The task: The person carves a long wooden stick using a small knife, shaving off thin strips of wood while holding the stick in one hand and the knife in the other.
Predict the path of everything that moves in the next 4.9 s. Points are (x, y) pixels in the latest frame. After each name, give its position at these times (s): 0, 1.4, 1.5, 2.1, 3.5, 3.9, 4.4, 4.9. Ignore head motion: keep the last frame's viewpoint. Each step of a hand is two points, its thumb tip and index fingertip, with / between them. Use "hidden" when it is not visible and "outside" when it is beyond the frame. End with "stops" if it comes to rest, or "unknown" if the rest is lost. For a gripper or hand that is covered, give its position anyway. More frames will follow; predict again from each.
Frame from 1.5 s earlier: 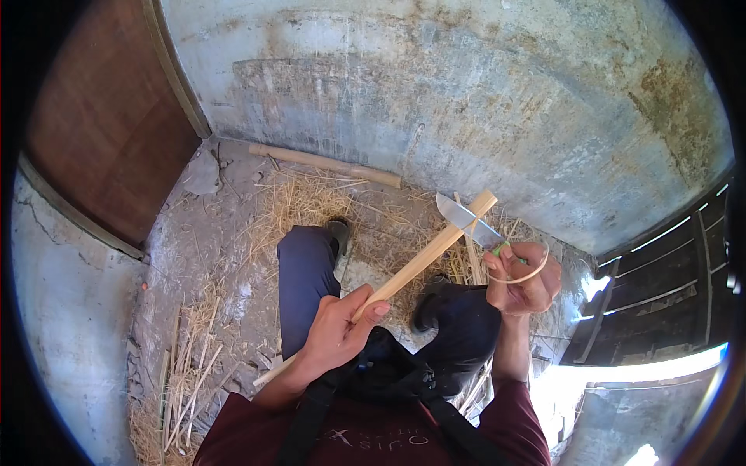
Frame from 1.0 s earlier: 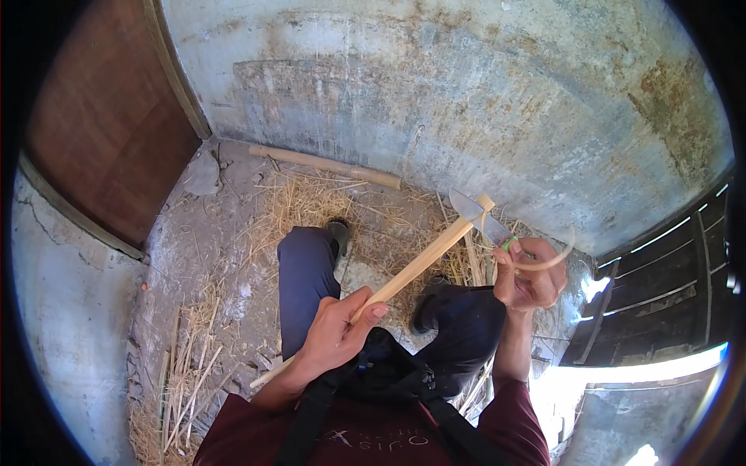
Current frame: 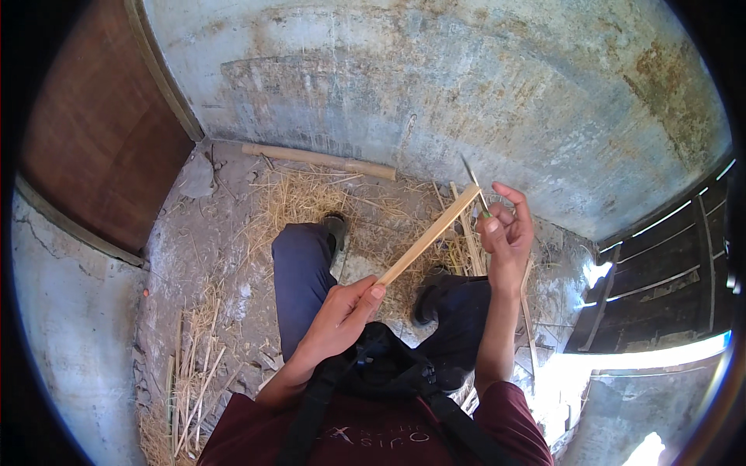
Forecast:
long flat wooden stick: (385, 281) (398, 263) (400, 259) (399, 263) (400, 269) (400, 266) stops
knife with green handle: (483, 203) (406, 265) (406, 267) (397, 277) (389, 286) stops
left hand: (381, 287)/(373, 305) (389, 282)/(391, 292) (389, 282)/(392, 291) (383, 283)/(386, 297) (384, 294)/(395, 292) (385, 290)/(384, 303) (380, 291)/(385, 289) (384, 291)/(383, 295)
right hand: (483, 215)/(496, 188) (404, 286)/(425, 277) (403, 286)/(425, 278) (397, 296)/(411, 288) (387, 305)/(403, 295) (392, 297)/(407, 291) (390, 301)/(405, 296) (390, 296)/(415, 298)

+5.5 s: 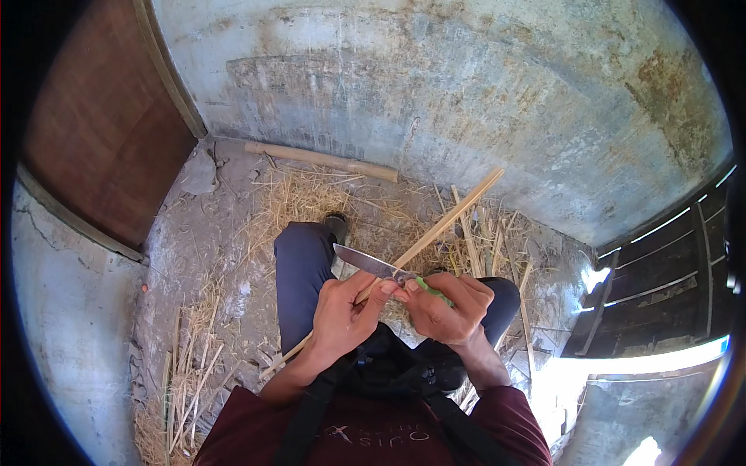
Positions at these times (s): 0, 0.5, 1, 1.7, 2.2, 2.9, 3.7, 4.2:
long flat wooden stick: (400, 262) (409, 264) (412, 264) (387, 283) (382, 277) (382, 265) (401, 263) (400, 264)
knife with green handle: (397, 275) (406, 279) (412, 280) (505, 223) (499, 221) (460, 246) (401, 278) (399, 275)
left hand: (391, 282)/(391, 283) (390, 288)/(389, 281) (391, 289)/(390, 279) (381, 293)/(375, 297) (376, 288)/(369, 295) (379, 277)/(370, 282) (389, 283)/(387, 293) (390, 281)/(382, 297)
right hand: (400, 288)/(413, 290) (405, 294)/(419, 285) (410, 296)/(425, 288) (498, 238)/(511, 248) (498, 234)/(512, 244) (461, 256)/(478, 259) (400, 294)/(417, 290) (398, 291)/(421, 291)

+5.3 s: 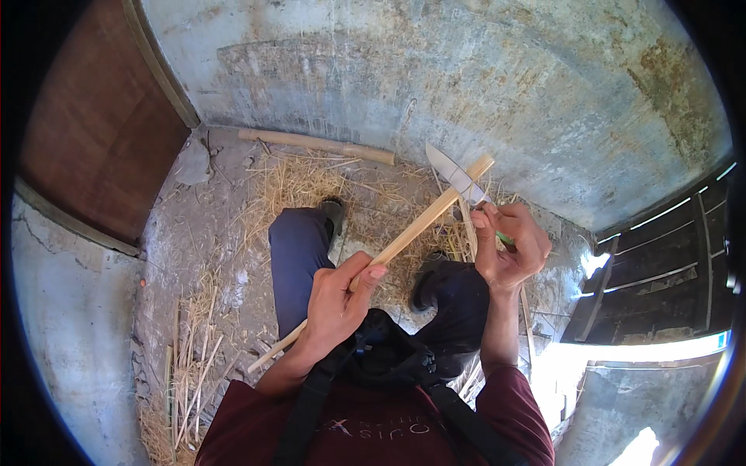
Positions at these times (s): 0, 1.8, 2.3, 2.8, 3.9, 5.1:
long flat wooden stick: (385, 256) (389, 255) (383, 264) (382, 262) (394, 219) (402, 215)
knife with green handle: (474, 196) (474, 167) (480, 171) (476, 164) (435, 185) (396, 225)
right hand: (465, 211)/(485, 221) (443, 187)/(437, 178) (450, 186)/(442, 178) (450, 185)/(441, 175) (446, 205)/(455, 190) (405, 244)/(412, 230)

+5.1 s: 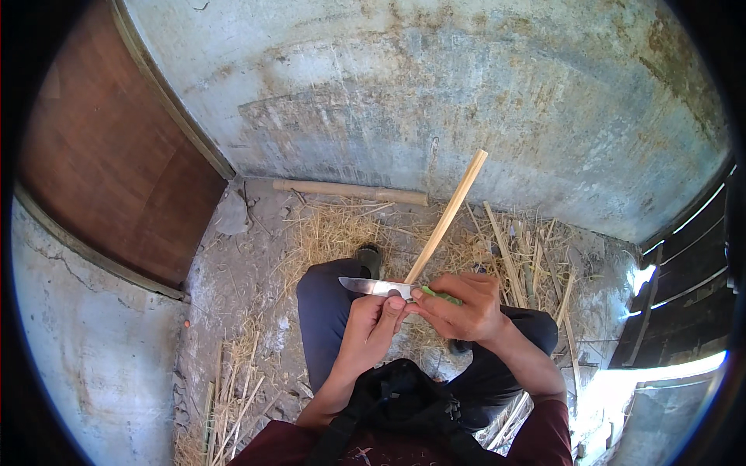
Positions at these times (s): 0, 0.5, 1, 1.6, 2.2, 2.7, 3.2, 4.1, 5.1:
long flat wooden stick: (410, 280) (408, 279) (407, 279) (403, 285) (393, 296) (386, 296) (394, 303) (376, 298) (400, 295)
knife with green handle: (403, 290) (401, 290) (411, 281) (423, 268) (472, 223) (462, 220) (466, 223) (493, 210) (414, 278)
left hand: (398, 296)/(419, 307) (396, 294)/(408, 311) (403, 296)/(409, 291) (400, 293)/(409, 287) (390, 302)/(399, 300) (384, 303)/(392, 302) (391, 309)/(399, 308) (375, 302)/(390, 315) (403, 305)/(415, 303)
right hand: (414, 308)/(419, 296) (413, 308)/(417, 296) (417, 296)/(428, 289) (428, 287)/(441, 278) (469, 239)/(481, 240) (468, 236)/(482, 237) (472, 240)/(484, 235) (491, 221)/(502, 220) (419, 295)/(428, 281)

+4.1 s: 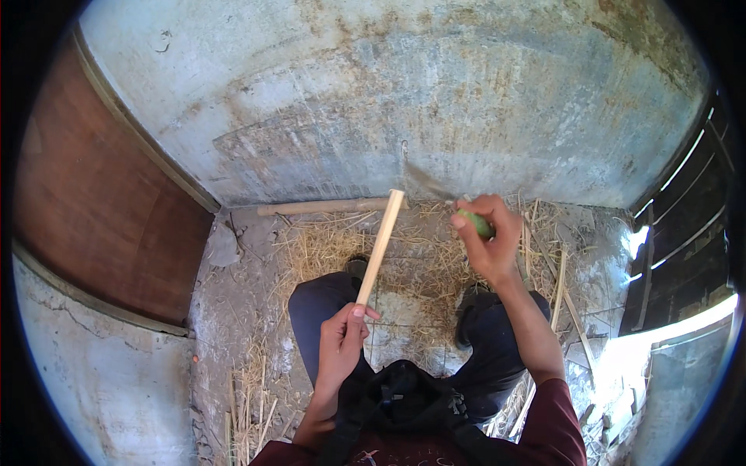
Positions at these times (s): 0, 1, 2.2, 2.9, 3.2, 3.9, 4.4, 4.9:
long flat wooden stick: (360, 304) (378, 297) (385, 285) (387, 288) (390, 291) (378, 305) (381, 311) (384, 314)
knife with green handle: (455, 202) (389, 279) (384, 290) (386, 287) (394, 281) (416, 246) (432, 229) (434, 218)
left hand: (358, 307)/(376, 318) (379, 306)/(396, 303) (381, 295)/(402, 316) (383, 298)/(400, 316) (384, 300)/(388, 326) (380, 309)/(378, 336) (384, 314)/(380, 340) (390, 318)/(386, 336)
right hand: (454, 213)/(466, 209) (397, 294)/(402, 280) (396, 300)/(398, 293) (395, 302)/(400, 291) (400, 296)/(406, 284) (424, 257)/(435, 249) (438, 240)/(454, 237) (441, 231)/(454, 228)

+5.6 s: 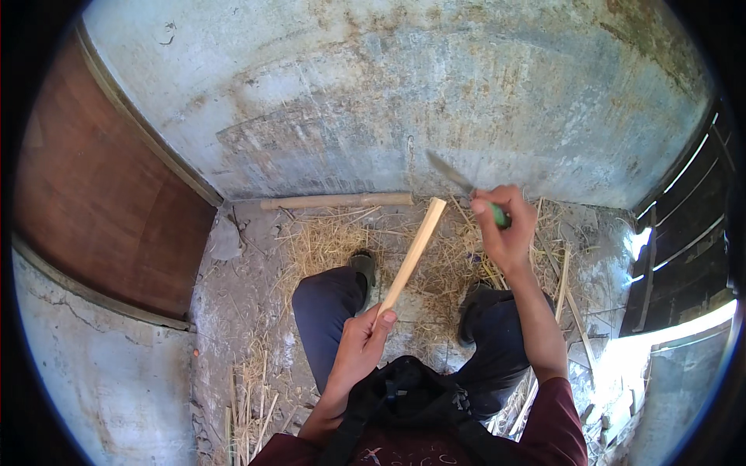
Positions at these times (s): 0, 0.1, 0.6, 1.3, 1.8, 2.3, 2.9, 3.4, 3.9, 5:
long flat wooden stick: (384, 309) (381, 304) (382, 293) (380, 293) (378, 293) (375, 302) (378, 311) (372, 313) (380, 308) (368, 317)
knife with green handle: (472, 191) (452, 212) (389, 280) (387, 285) (403, 263) (429, 232) (435, 227) (477, 188) (421, 242) (497, 164)
left hand: (389, 311)/(388, 328) (386, 306)/(388, 323) (381, 298)/(392, 308) (378, 296)/(392, 301) (383, 297)/(394, 301) (381, 304)/(388, 305) (385, 314)/(386, 313) (374, 316)/(380, 319) (386, 311)/(391, 307) (373, 320)/(374, 313)
right hand: (474, 199)/(483, 199) (453, 220)/(467, 216) (398, 291)/(408, 282) (394, 296)/(403, 288) (408, 278)/(418, 268) (429, 249)/(440, 238) (437, 243)/(449, 234) (483, 188)/(492, 196) (432, 250)/(445, 245) (488, 182)/(494, 187)

